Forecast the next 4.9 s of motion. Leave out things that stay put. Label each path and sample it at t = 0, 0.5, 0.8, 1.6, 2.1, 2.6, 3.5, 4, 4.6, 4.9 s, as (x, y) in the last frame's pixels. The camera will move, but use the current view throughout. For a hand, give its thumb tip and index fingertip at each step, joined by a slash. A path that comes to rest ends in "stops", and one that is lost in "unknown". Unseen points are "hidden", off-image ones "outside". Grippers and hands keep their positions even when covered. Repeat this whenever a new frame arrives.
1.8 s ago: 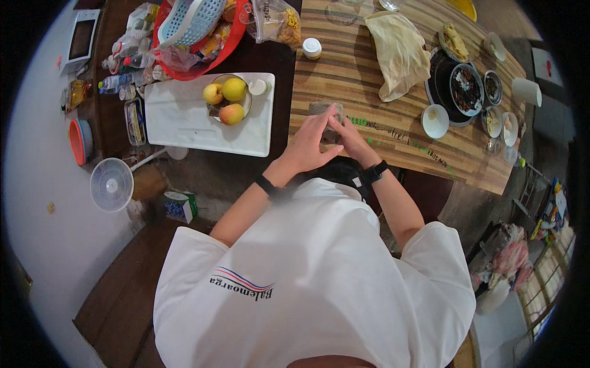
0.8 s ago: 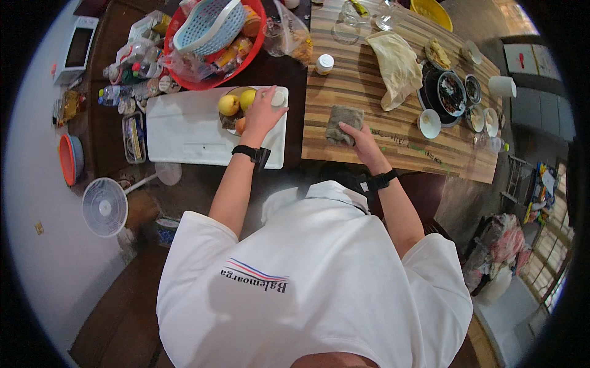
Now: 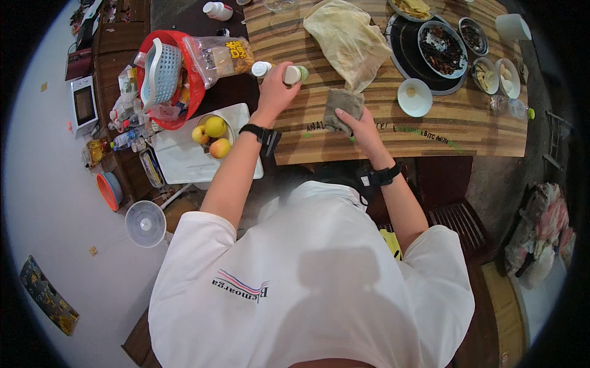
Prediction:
gray-brown cleaning rag: (343, 110) (361, 115) (358, 118) (324, 122) (329, 127) (347, 126) (286, 141) (277, 147) stops
small greenish bottle with cream cap: (295, 75) (311, 61) stops
yellow-labeled bottle with white cap: (261, 70) (261, 70) (261, 70) (272, 71) (305, 85) (316, 80) stops
plate of apples: (213, 136) (213, 136) (213, 136) (213, 136) (213, 136) (213, 136) (213, 136) (225, 129) stops
left hand: (299, 81)/(290, 65) (315, 68)/(306, 49) (319, 71)/(304, 50) (283, 75)/(273, 62) (316, 90)/(306, 74) (327, 88)/(317, 71) (207, 156)/(212, 153) (228, 142)/(231, 142) stops
right hand: (338, 110)/(338, 102) (358, 113)/(359, 105) (354, 116)/(355, 106) (320, 126)/(324, 112) (323, 129)/(328, 115) (340, 130)/(345, 117) (280, 145)/(285, 131) (270, 152)/(276, 139) (271, 152)/(278, 138) (275, 151)/(282, 137)

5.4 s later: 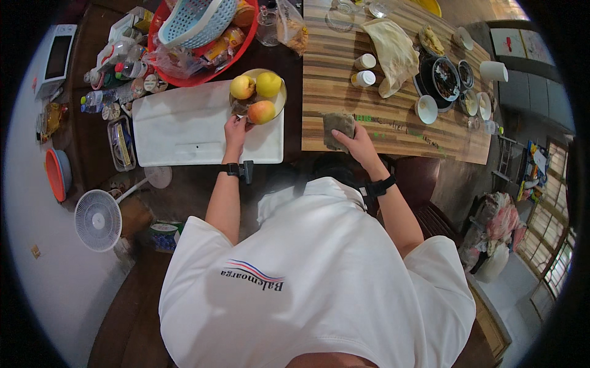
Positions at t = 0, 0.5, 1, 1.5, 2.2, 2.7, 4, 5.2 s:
gray-brown cleaning rag: (338, 131) (358, 131) (376, 129) (384, 123) (384, 123) (343, 137) (364, 150) (313, 139)
plate of apples: (257, 97) (296, 77) (322, 71) (330, 65) stops
left hand: (244, 116)/(246, 113) (275, 95)/(276, 91) (296, 86)/(297, 85) (301, 82)/(300, 85) (296, 84)/(294, 92) (301, 100)/(300, 104) (308, 133)/(312, 133) (307, 132)/(307, 140)
right hand: (335, 132)/(336, 121) (355, 131)/(355, 123) (374, 128)/(372, 122) (384, 121)/(382, 116) (382, 124)/(381, 118) (345, 145)/(347, 131) (370, 158)/(369, 141) (321, 144)/(314, 129)

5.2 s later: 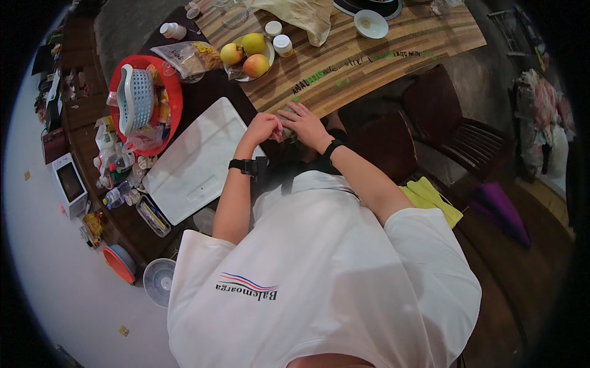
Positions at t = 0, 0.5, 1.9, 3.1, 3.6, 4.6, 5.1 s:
gray-brown cleaning rag: (287, 126) (367, 79) (312, 94) (293, 97) (312, 82) (292, 81) (317, 92)
left hand: (275, 125)/(280, 131) (277, 125)/(278, 123) (292, 139)/(272, 115) (294, 136)/(274, 113) (295, 136)/(272, 116) (299, 139)/(275, 113) (295, 141)/(272, 115)
right hand: (297, 126)/(281, 118) (378, 88)/(367, 68) (328, 96)/(307, 82) (306, 102)/(287, 90) (327, 87)/(305, 74) (304, 89)/(287, 73) (331, 100)/(312, 83)

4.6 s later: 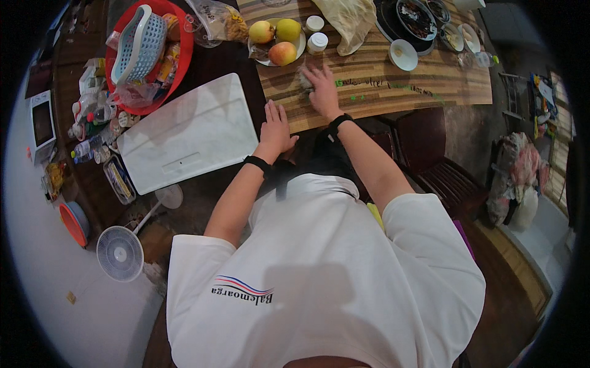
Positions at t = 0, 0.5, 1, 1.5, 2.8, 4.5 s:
gray-brown cleaning rag: (308, 79) (329, 98) (392, 93) (371, 96) (332, 109) (334, 94)
left hand: (295, 138)/(279, 105) (290, 138)/(276, 106) (286, 138)/(273, 106) (286, 136)/(274, 105) (284, 136)/(274, 101) (273, 131)/(265, 117)
right hand: (316, 91)/(306, 70) (339, 110)/(328, 88) (396, 105)/(396, 84) (373, 109)/(377, 88) (340, 120)/(332, 99) (337, 104)/(332, 92)

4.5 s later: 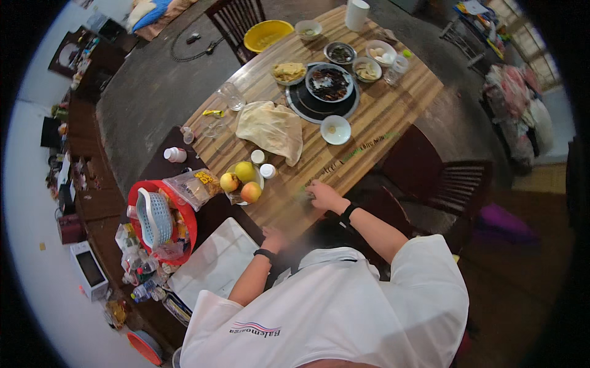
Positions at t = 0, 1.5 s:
gray-brown cleaning rag: (310, 193) (355, 279)
left hand: (284, 240)/(275, 231) (350, 286)/(355, 275)
right hand: (315, 200)/(308, 192) (371, 287)/(375, 273)

